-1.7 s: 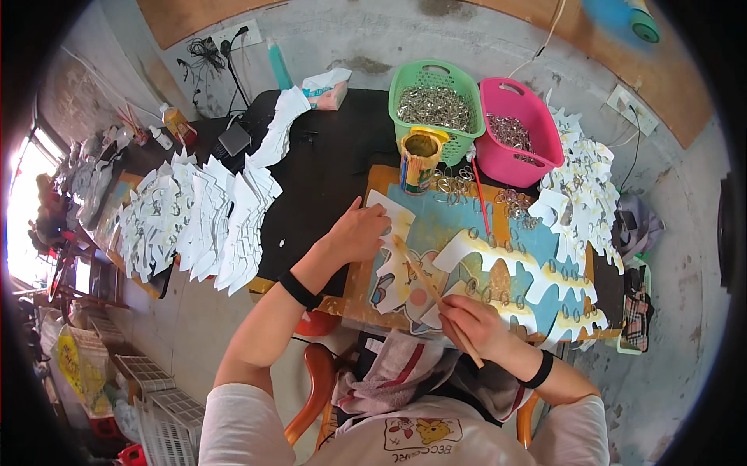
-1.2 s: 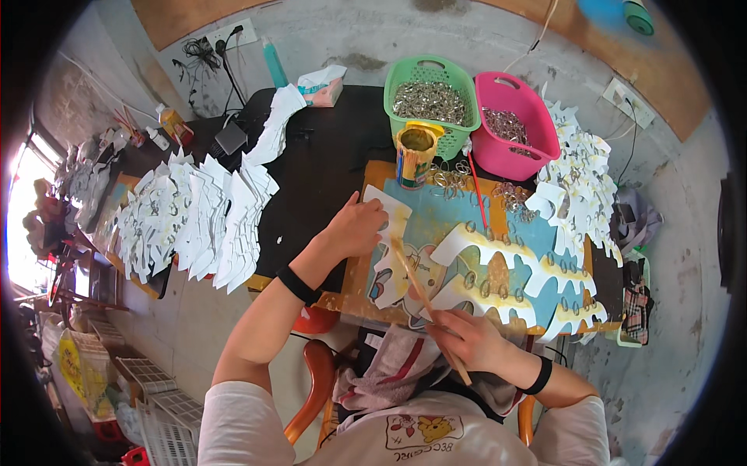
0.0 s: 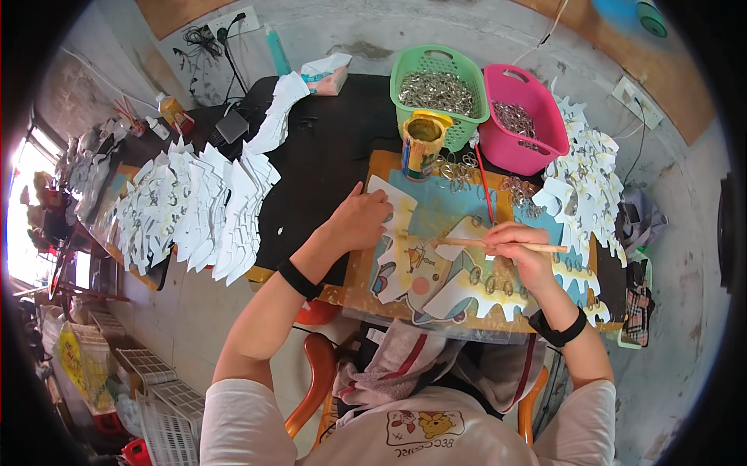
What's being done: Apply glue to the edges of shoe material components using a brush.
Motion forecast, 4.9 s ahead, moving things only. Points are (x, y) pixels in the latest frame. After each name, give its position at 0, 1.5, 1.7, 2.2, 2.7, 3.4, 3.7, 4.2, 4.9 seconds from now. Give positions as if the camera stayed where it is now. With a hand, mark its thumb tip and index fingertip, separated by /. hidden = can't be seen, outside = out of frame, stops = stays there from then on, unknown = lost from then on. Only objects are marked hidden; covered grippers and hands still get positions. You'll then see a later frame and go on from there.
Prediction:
wooden glue brush: (481, 243) (506, 250) (497, 241) (478, 221) (476, 213) (463, 138) (455, 144) stops
small metal ring: hidden hidden hidden hidden hidden hidden hidden (452, 184) (415, 206)
right hand: (507, 250)/(494, 247) (520, 246)/(506, 246) (517, 242)/(502, 240) (498, 215)/(486, 214) (493, 214)/(481, 213) (494, 137)/(490, 140) (482, 154)/(476, 158) (459, 193)/(453, 183) (419, 201)/(419, 202)

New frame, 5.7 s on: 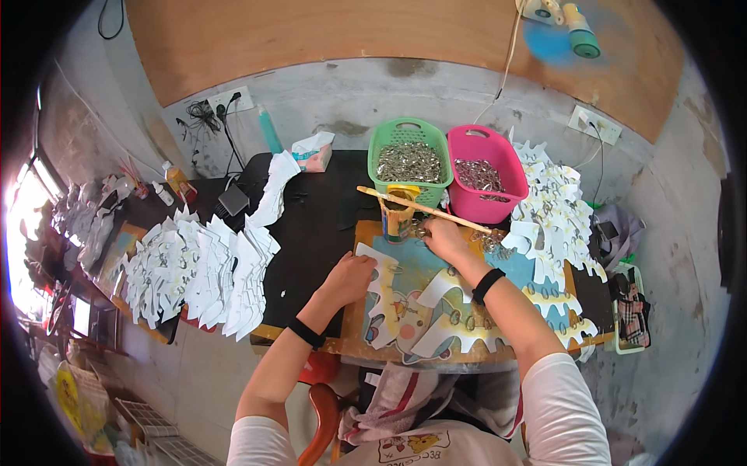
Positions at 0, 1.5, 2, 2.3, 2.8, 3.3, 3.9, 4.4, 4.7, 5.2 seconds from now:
small metal ring: (423, 234) (390, 286) (390, 286) (390, 286) (390, 286) (390, 286) (390, 286) hidden hidden hidden
small metal ring: hidden (489, 243) (452, 259) (393, 298) (392, 304) (392, 304) (392, 304) hidden hidden hidden
small metal ring: hidden hidden hidden hidden hidden (484, 256) (396, 318) hidden hidden hidden
left hand: (371, 276)/(376, 266) (365, 299)/(372, 290) (366, 303)/(371, 293) (369, 310)/(377, 300) (367, 315)/(375, 302) (369, 319)/(376, 308) (375, 333)/(380, 322) (430, 388)/(441, 378) (508, 385)/(517, 377) (494, 343)/(497, 340)
right hand: (428, 234)/(425, 229) (495, 242)/(493, 240) (460, 258)/(455, 259) (398, 298)/(397, 295) (424, 285)/(424, 286) (488, 264)/(487, 258) (400, 318)/(403, 315) (462, 342)/(467, 341) (564, 355)/(564, 358) (546, 381)/(544, 382)

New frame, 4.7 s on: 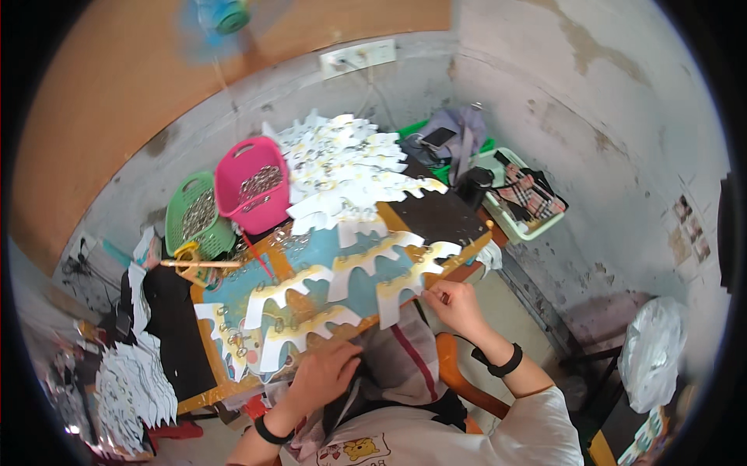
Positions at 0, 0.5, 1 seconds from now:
left hand: (360, 364)/(364, 352) (316, 333)/(318, 329) (404, 262)/(400, 256)
right hand: (423, 298)/(429, 299) (426, 331)/(429, 331) (427, 317)/(429, 318)

